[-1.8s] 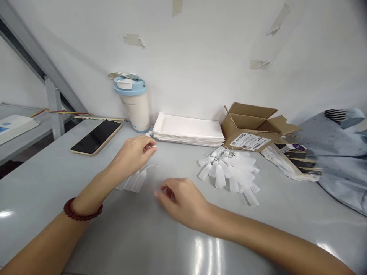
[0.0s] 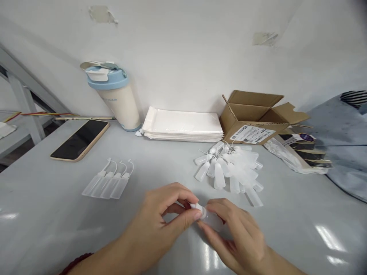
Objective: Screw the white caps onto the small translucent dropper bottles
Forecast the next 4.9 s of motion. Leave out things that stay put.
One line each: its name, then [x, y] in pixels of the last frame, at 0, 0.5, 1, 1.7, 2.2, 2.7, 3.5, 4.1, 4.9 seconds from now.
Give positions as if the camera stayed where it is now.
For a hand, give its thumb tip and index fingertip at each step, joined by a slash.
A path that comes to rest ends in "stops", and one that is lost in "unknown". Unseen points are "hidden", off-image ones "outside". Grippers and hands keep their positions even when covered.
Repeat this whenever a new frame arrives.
small translucent dropper bottle: [212, 218] [206, 220] [213, 218] [215, 221] [219, 224] [217, 217] [216, 224] [217, 217] [228, 210]
white needle-tip cap: [198, 209] [197, 216] [200, 215] [197, 215] [198, 219] [199, 221] [199, 225] [199, 217] [210, 207]
left hand: [197, 209]/[200, 211] [194, 212]/[204, 219] [201, 210]/[187, 226] [201, 220]/[203, 220] [208, 229]/[189, 247] unknown
right hand: [206, 220]/[205, 213] [202, 219]/[199, 221] [209, 222]/[205, 215] [209, 225]/[205, 221] [224, 225]/[212, 231] [208, 222]/[201, 214] [211, 221]/[203, 226] [213, 221]/[203, 208] [224, 210]/[221, 213]

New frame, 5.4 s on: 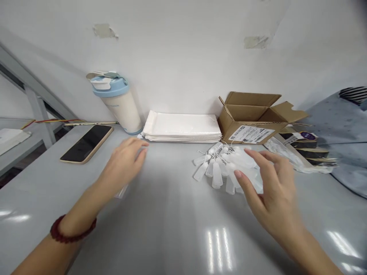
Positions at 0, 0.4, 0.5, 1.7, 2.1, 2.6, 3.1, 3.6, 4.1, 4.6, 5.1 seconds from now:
small translucent dropper bottle: [122, 186] [122, 186] [122, 186] [122, 186] [122, 186] [130, 188] [137, 190] [168, 199] [198, 203] [198, 207] [200, 209]
white needle-tip cap: hidden hidden hidden [114, 134] [117, 137] [119, 138] [131, 143] [154, 163] [173, 186] [182, 192] [183, 201]
left hand: [148, 148]/[151, 147] [148, 139]/[147, 132] unknown
right hand: [238, 171]/[242, 151] [223, 189]/[222, 172] [220, 190]/[219, 174] [136, 143]/[134, 136] [136, 162]/[139, 162] [112, 192]/[119, 188] [134, 196]/[134, 191] [169, 204]/[166, 196] [198, 208]/[201, 213] [198, 212]/[203, 224] [197, 211]/[197, 227]

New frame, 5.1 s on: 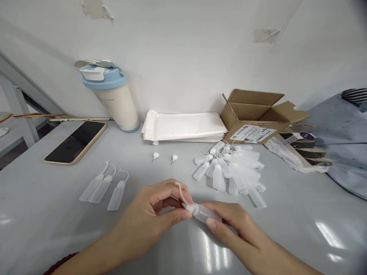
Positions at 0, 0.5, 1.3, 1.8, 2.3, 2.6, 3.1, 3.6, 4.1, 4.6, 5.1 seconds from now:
small translucent dropper bottle: [206, 215] [208, 217] [209, 220] [208, 221] [209, 221] [211, 222] [211, 227] [211, 227] [212, 225] [210, 222] [210, 226]
white needle-tip cap: [189, 208] [190, 211] [193, 214] [192, 218] [193, 218] [196, 220] [194, 223] [194, 223] [193, 220] [192, 224] [196, 227]
left hand: [190, 211]/[191, 213] [196, 211]/[194, 215] [199, 221]/[199, 216] [198, 226]/[199, 220] [194, 217]/[198, 221] [190, 222]/[203, 227] [198, 224]/[198, 230] [199, 226]/[198, 240] [194, 223]/[196, 229] [191, 226]/[190, 235] [196, 232]/[192, 239]
right hand: [205, 219]/[204, 236] [205, 222]/[194, 233] [209, 214]/[210, 241] [209, 216]/[208, 245] [208, 215]/[206, 240] [212, 214]/[216, 245] [207, 223]/[196, 241] [209, 229]/[198, 239] [209, 226]/[200, 236] [204, 222]/[203, 228] [213, 216]/[211, 236]

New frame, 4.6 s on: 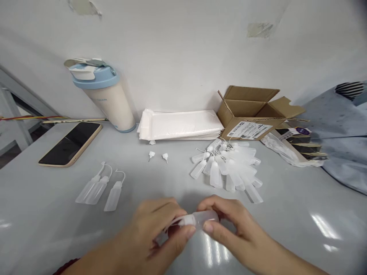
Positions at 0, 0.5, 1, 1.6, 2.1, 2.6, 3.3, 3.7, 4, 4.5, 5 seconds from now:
small translucent dropper bottle: [205, 219] [205, 223] [205, 224] [209, 231] [204, 221] [241, 173] hidden hidden hidden hidden hidden
small translucent dropper bottle: [113, 197] [113, 197] [113, 197] [113, 197] [113, 197] [113, 197] [113, 197] [113, 197] [115, 190] [174, 182] [218, 198]
white needle-tip cap: [188, 222] [192, 225] [191, 221] [192, 230] [193, 226] [228, 169] hidden hidden hidden hidden hidden
left hand: [186, 224]/[186, 233] [191, 230]/[189, 237] [189, 223]/[191, 238] [201, 235]/[184, 255] [193, 227]/[181, 250] [185, 209]/[189, 194] [183, 226]/[181, 238] outside outside [176, 264]/outside [177, 179]/[181, 167]
right hand: [200, 219]/[200, 225] [208, 213]/[207, 233] [216, 231]/[201, 214] [217, 238]/[203, 223] [204, 208]/[199, 223] [235, 178]/[227, 172] [211, 192]/[201, 192] [122, 196]/[138, 211] [112, 196]/[120, 203] [170, 185]/[183, 201] [216, 198]/[217, 207]

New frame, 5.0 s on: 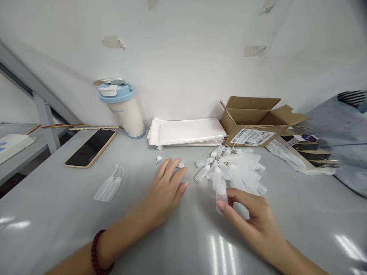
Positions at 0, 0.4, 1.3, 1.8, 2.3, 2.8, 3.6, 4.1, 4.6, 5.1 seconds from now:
small translucent dropper bottle: [221, 200] [221, 197] [211, 211] [207, 215] [211, 214] [212, 219] [211, 218] [208, 227] [210, 220] [210, 224]
white needle-tip cap: [181, 166] [184, 174] [196, 204] [197, 213] [198, 210] [199, 215] [199, 218] [200, 229] [200, 220] [198, 228]
left hand: [183, 182]/[187, 171] [173, 177]/[183, 174] [194, 209]/[199, 208] [197, 213]/[194, 221] [196, 214]/[198, 211] [201, 218]/[191, 240] [198, 216]/[191, 245] [202, 235]/[193, 241] [195, 217]/[191, 240] [196, 233]/[188, 246]
right hand: [219, 200]/[220, 209] [221, 199]/[224, 209] [210, 218]/[204, 208] [212, 219]/[204, 209] [211, 211]/[205, 221] [219, 224]/[207, 212] [217, 225]/[205, 210] [206, 219]/[216, 241] [211, 220]/[202, 223] [211, 221]/[205, 234]

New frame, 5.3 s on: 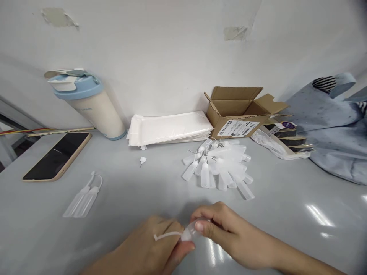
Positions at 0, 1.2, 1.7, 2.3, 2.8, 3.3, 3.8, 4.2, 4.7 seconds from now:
small translucent dropper bottle: [196, 227] [238, 161] hidden hidden hidden hidden hidden hidden hidden
small translucent dropper bottle: [85, 203] [85, 203] [102, 202] [117, 201] [195, 221] [201, 209] [198, 208] [195, 219] [198, 221]
white needle-tip cap: [143, 160] [143, 160] [143, 160] [143, 160] [143, 160] [145, 159] [177, 206] [179, 207] [182, 217]
left hand: [182, 242]/[175, 251] [172, 215]/[171, 228] unknown
right hand: [193, 222]/[196, 240] [231, 166]/[224, 160] [226, 179]/[217, 176] [220, 193]/[209, 195] [188, 229]/[179, 217] [195, 209]/[186, 209] [193, 208]/[189, 204] [187, 223]/[188, 222] [191, 219]/[185, 229]

